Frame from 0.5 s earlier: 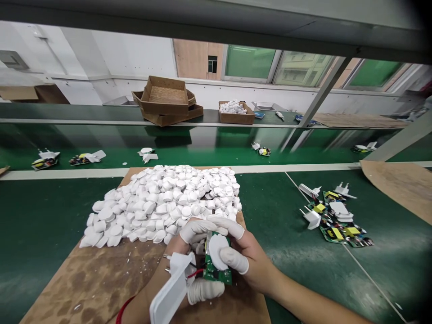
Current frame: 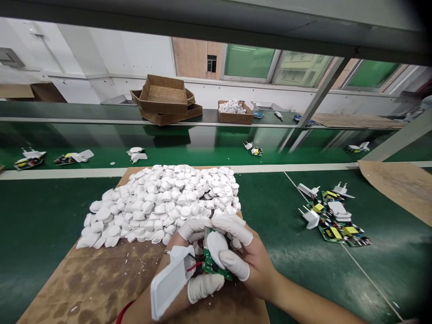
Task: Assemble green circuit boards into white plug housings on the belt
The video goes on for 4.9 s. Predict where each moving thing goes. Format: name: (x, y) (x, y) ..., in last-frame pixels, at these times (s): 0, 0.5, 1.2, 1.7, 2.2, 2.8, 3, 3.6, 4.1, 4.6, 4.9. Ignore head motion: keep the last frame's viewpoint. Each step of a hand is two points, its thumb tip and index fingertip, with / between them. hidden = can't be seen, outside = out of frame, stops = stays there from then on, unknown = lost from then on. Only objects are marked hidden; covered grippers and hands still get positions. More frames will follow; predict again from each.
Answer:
green circuit board with white plug: (208, 261) (212, 275) (182, 248) (220, 274) (220, 276) (220, 298) (218, 304) (218, 301) (218, 300) (219, 281) (218, 280)
white oval pad: (217, 249) (227, 272) (195, 253) hidden hidden hidden hidden hidden hidden hidden hidden
small white pad: hidden hidden hidden (239, 209) (236, 256) (235, 285) (234, 284) (235, 287) (235, 289) (227, 265) (224, 264)
left hand: (227, 279)/(218, 223) (233, 322)/(238, 248) (191, 271)/(196, 242) (223, 296)/(234, 255) (224, 307)/(234, 233) outside/(213, 219) outside/(210, 211) outside/(242, 241) outside/(216, 228) (224, 315)/(209, 217) (217, 318)/(207, 220)
right hand: (220, 258)/(213, 224) (231, 323)/(205, 225) (224, 233)/(216, 219) (237, 217)/(233, 209) (243, 271)/(229, 251) (241, 288)/(221, 282) (247, 310)/(220, 283) outside/(225, 307) (248, 283)/(210, 277) (232, 267)/(222, 248) (232, 255)/(219, 248)

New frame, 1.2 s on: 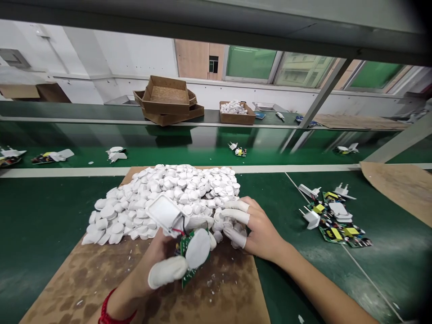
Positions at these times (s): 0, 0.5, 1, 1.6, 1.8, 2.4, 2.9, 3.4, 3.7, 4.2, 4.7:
green circuit board with white plug: (185, 245) (222, 270) (222, 272) (222, 292) (220, 299) (219, 296) (220, 295) (221, 277) (219, 276) (222, 283) (223, 285)
small white pad: hidden (240, 208) (237, 254) (237, 280) (235, 280) (236, 282) (236, 284) (228, 261) (226, 260) (235, 273) (236, 274)
left hand: (194, 266)/(198, 239) (224, 292)/(235, 253) (225, 302)/(236, 231) outside/(215, 217) outside/(212, 209) outside/(243, 239) outside/(218, 226) (225, 309)/(211, 215) (219, 312)/(209, 218) outside/(235, 239) outside/(239, 228)
right hand: (226, 231)/(218, 218) (239, 216)/(235, 208) (244, 268)/(230, 248) (242, 284)/(223, 277) (248, 305)/(221, 278) outside/(226, 302) (249, 279)/(212, 272) (234, 263)/(224, 245) (233, 252)/(220, 245) (237, 265)/(225, 259) (245, 278)/(228, 259)

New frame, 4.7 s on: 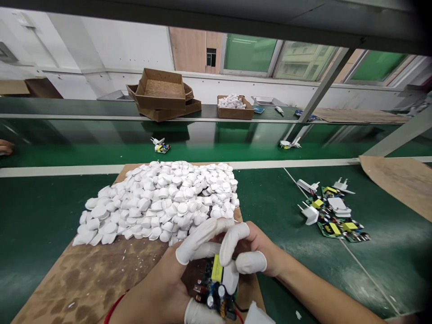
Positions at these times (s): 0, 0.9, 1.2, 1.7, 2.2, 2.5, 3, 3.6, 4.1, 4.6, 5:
green circuit board with white plug: (217, 288) (225, 264) (261, 179) (248, 149) (224, 150) stops
green circuit board with white plug: (314, 198) (314, 198) (314, 198) (314, 198) (315, 202) (307, 176) (227, 288) (197, 229) (197, 226) (205, 238) (196, 231)
left hand: outside/(235, 227) (212, 291)/(221, 214) (215, 270)/(225, 245) (224, 275)/(221, 262) (225, 273)/(222, 264) (223, 264)/(228, 245) (215, 251)/(235, 266) (188, 221)/(203, 222) (189, 218)/(205, 223) (207, 244)/(213, 222) (197, 235)/(202, 206)
right hand: (240, 281)/(222, 261) (230, 256)/(220, 241) (265, 174)/(260, 176) (263, 143)/(250, 147) (285, 169)/(288, 169) (294, 168)/(294, 171) (246, 250)/(235, 245) (231, 229)/(243, 224) (239, 218)/(242, 224) (232, 216)/(228, 213) (226, 238)/(219, 246)

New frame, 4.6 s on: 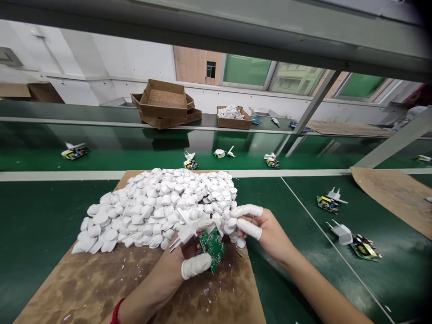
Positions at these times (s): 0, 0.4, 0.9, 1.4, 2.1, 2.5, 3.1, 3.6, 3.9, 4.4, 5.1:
green circuit board with white plug: (209, 244) (201, 237) (200, 239) (207, 254) (213, 278) (217, 289) (218, 290) (214, 280) (216, 278) (217, 283) (213, 273)
white oval pad: hidden (226, 243) (230, 259) (224, 258) (227, 279) (230, 294) (230, 296) (226, 275) (227, 269) (230, 274) (223, 264)
left hand: (211, 250)/(215, 229) (201, 241)/(204, 214) (203, 246)/(205, 212) (224, 275)/(226, 225) (212, 247)/(212, 230) unknown
right hand: (233, 224)/(229, 221) (227, 245)/(220, 254) (228, 254)/(225, 265) (225, 271)/(221, 258) (235, 306)/(208, 225) outside/(202, 270) outside/(198, 272) (238, 245)/(204, 234) (223, 271)/(201, 259) (232, 242)/(210, 264) (229, 252)/(204, 264)

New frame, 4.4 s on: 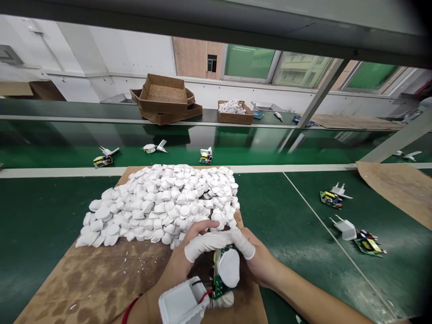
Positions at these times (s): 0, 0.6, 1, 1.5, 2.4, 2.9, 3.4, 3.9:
green circuit board with white plug: (216, 277) (212, 267) (207, 266) (209, 264) (192, 240) (197, 245) (224, 271) (225, 290)
white oval pad: (229, 268) (222, 259) (218, 256) (218, 256) (203, 237) (209, 246) hidden hidden
small white pad: hidden hidden hidden hidden (231, 253) (228, 243) (238, 230) (239, 278)
left hand: (220, 266)/(224, 237) (215, 286)/(219, 231) (203, 289)/(206, 233) (210, 243)/(210, 224) (207, 256)/(211, 228) (218, 256)/(218, 244) (222, 293)/(230, 225) outside/(236, 229)
right hand: (232, 236)/(210, 259) (228, 246)/(204, 258) (221, 270)/(202, 257) (218, 280)/(202, 227) (236, 241)/(239, 243) (231, 242)/(235, 247) (240, 240)/(231, 226) (251, 309)/(220, 283)

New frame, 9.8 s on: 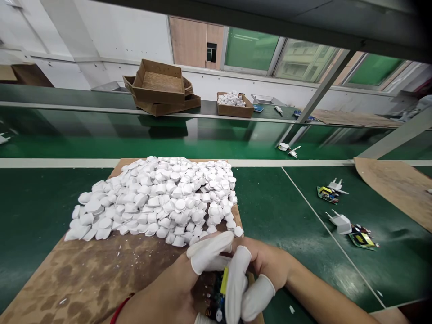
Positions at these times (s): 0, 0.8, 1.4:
green circuit board with white plug: (220, 295) (221, 292) (226, 287)
left hand: outside/(241, 242) outside/(233, 239) (220, 313)/(223, 228)
right hand: outside outside/(202, 300) outside/(200, 267)

